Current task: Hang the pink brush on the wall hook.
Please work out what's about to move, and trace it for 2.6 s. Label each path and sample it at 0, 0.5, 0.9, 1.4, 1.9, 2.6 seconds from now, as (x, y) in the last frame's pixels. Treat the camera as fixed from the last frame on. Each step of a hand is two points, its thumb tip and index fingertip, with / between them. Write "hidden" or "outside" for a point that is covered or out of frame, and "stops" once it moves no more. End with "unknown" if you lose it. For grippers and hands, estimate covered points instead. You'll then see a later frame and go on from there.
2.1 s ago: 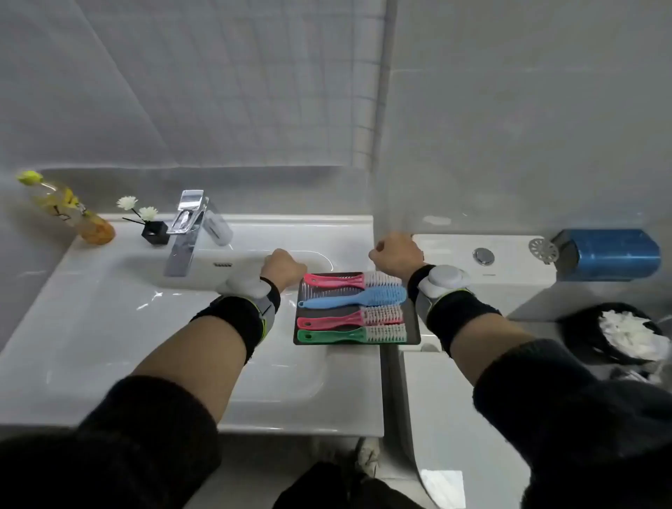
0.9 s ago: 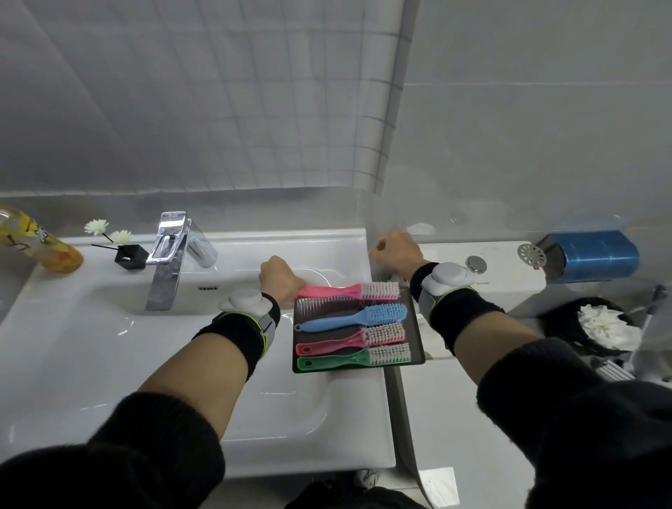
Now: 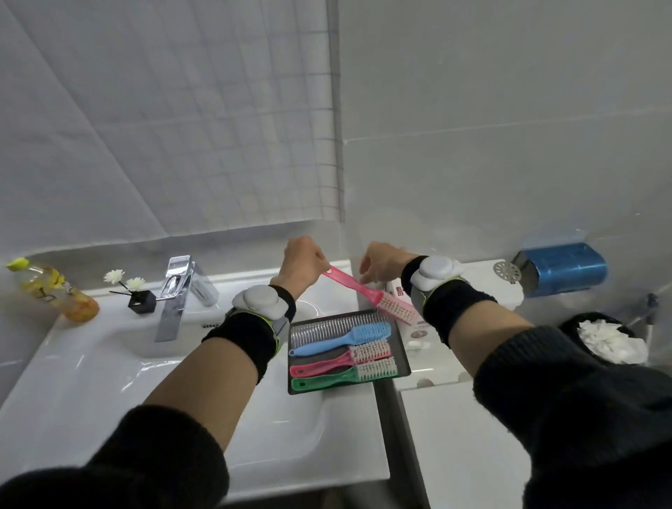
pink brush: (371, 294) (437, 272) (445, 168) (418, 20) (403, 16) (394, 33)
left hand: (325, 265)/(324, 264) (394, 226)/(396, 229) (422, 11)/(417, 22) outside outside outside
right hand: (360, 281)/(363, 275) (431, 264)/(426, 263) (447, 153)/(445, 167) outside/(412, 12) outside/(402, 13) (400, 12)/(394, 29)

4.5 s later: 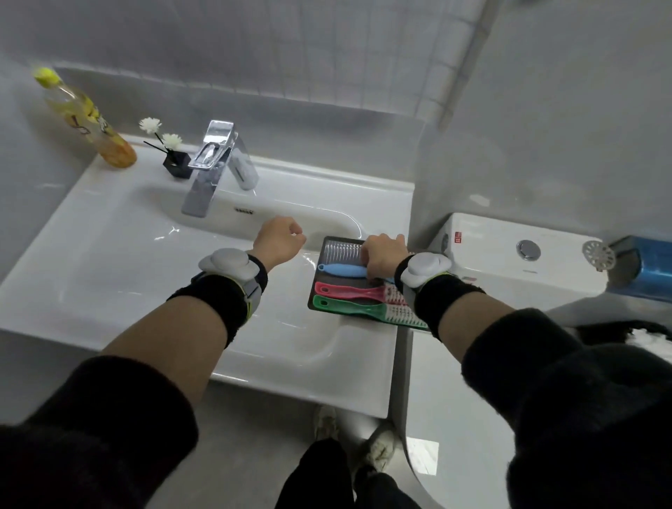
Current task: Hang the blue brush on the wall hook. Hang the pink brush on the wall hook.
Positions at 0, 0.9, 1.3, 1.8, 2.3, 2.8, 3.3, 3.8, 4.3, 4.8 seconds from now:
blue brush: (359, 272) (391, 234) (518, 184) outside outside outside outside outside stops
left hand: (301, 235)/(299, 235) (317, 208)/(324, 211) (444, 133)/(447, 138) unknown
right hand: (376, 270)/(366, 262) (400, 232)/(391, 230) (528, 186)/(508, 178) outside outside outside outside outside (490, 195)/(492, 201) (372, 258)/(370, 254)

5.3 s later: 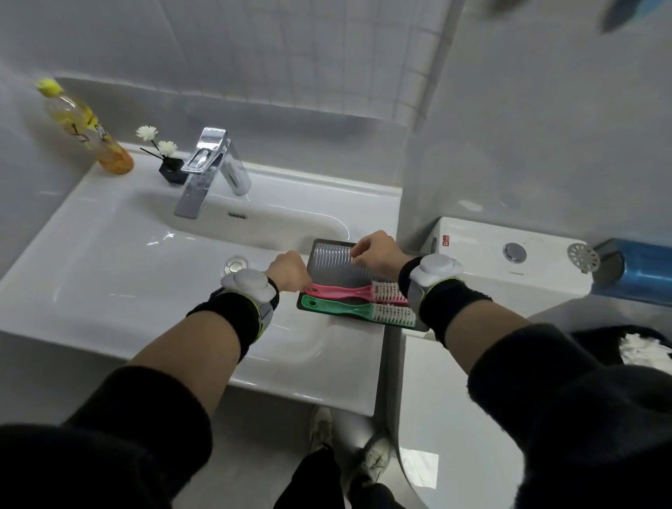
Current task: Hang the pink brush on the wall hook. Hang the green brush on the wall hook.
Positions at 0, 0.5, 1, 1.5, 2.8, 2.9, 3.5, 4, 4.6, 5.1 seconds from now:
pink brush: (358, 292) (373, 253) (472, 227) (654, 114) outside outside outside stops
left hand: (307, 285)/(301, 286) (323, 227)/(324, 233) (449, 157)/(449, 161) outside unknown
right hand: (357, 264)/(353, 258) (376, 256)/(374, 253) (472, 222)/(466, 216) outside outside outside outside (507, 180)/(500, 178) (365, 283)/(361, 280) (358, 284)/(360, 283)

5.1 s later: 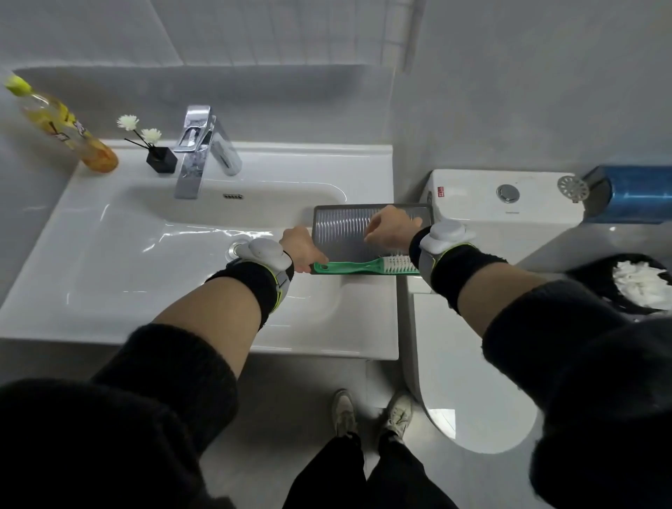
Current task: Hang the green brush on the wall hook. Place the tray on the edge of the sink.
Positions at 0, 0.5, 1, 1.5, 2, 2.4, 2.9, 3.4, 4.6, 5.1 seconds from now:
green brush: (364, 267) (370, 253) (439, 190) (647, 46) outside outside outside outside outside outside
left hand: (327, 261)/(314, 263) (312, 228)/(316, 233) (388, 137)/(389, 142) outside unknown
right hand: (366, 239)/(367, 239) (372, 235)/(368, 233) (429, 184)/(425, 180) (653, 36)/(634, 45) outside outside outside outside (554, 118)/(533, 123) (445, 210)/(437, 215)

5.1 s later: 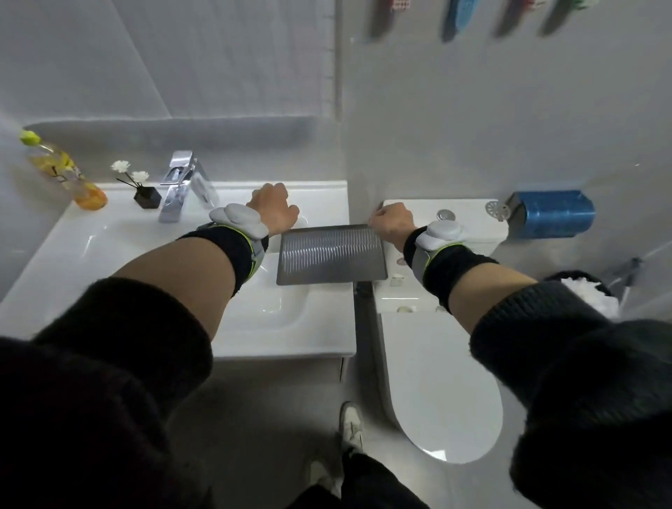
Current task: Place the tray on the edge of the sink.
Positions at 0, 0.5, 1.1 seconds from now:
dark gray ribbed tray: (332, 254) (331, 258) (304, 226)
left hand: (292, 206)/(282, 199) (289, 259)/(289, 262) (264, 219)/(263, 219)
right hand: (380, 219)/(376, 225) (365, 251)/(367, 260) (337, 215)/(342, 222)

